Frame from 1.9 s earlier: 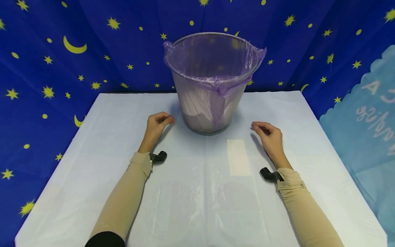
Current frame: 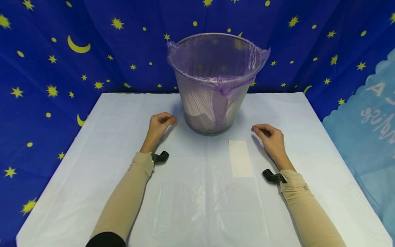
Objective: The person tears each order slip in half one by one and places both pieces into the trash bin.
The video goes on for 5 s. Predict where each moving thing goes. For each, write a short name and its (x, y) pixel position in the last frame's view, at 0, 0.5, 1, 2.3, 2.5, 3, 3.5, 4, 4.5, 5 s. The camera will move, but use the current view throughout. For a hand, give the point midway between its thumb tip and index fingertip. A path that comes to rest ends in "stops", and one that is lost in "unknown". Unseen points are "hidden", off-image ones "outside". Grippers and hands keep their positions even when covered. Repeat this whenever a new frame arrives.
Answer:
white paper order slip: (241, 158) (241, 158) (241, 158) (239, 157) (236, 156) (225, 155) (219, 149) (217, 150) (217, 153) (218, 155)
left hand: (173, 119) (174, 119) (175, 120) (196, 132) (203, 136) (218, 149) (214, 141) (214, 141) (217, 144) (216, 145)
right hand: (253, 128) (250, 128) (242, 132) (233, 138) (233, 136) (229, 136) (230, 136) (225, 140) (218, 146) (219, 146)

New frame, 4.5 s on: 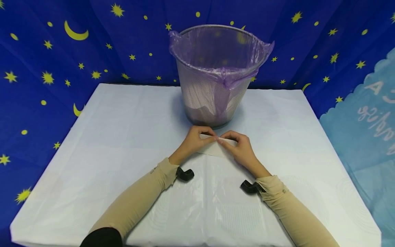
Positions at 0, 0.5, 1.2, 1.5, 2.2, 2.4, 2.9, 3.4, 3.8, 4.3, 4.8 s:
white paper order slip: (217, 148) (217, 150) (218, 141) (218, 133) (220, 116) (219, 111) (221, 95) (224, 71) (228, 42) (232, 23) (227, 22)
left hand: (216, 138) (215, 140) (217, 131) (218, 122) (220, 103) (220, 98) (222, 78) (224, 53) (228, 21) outside (227, 1)
right hand: (218, 140) (218, 141) (218, 133) (220, 123) (223, 104) (223, 99) (226, 79) (228, 53) (233, 21) outside (231, 1)

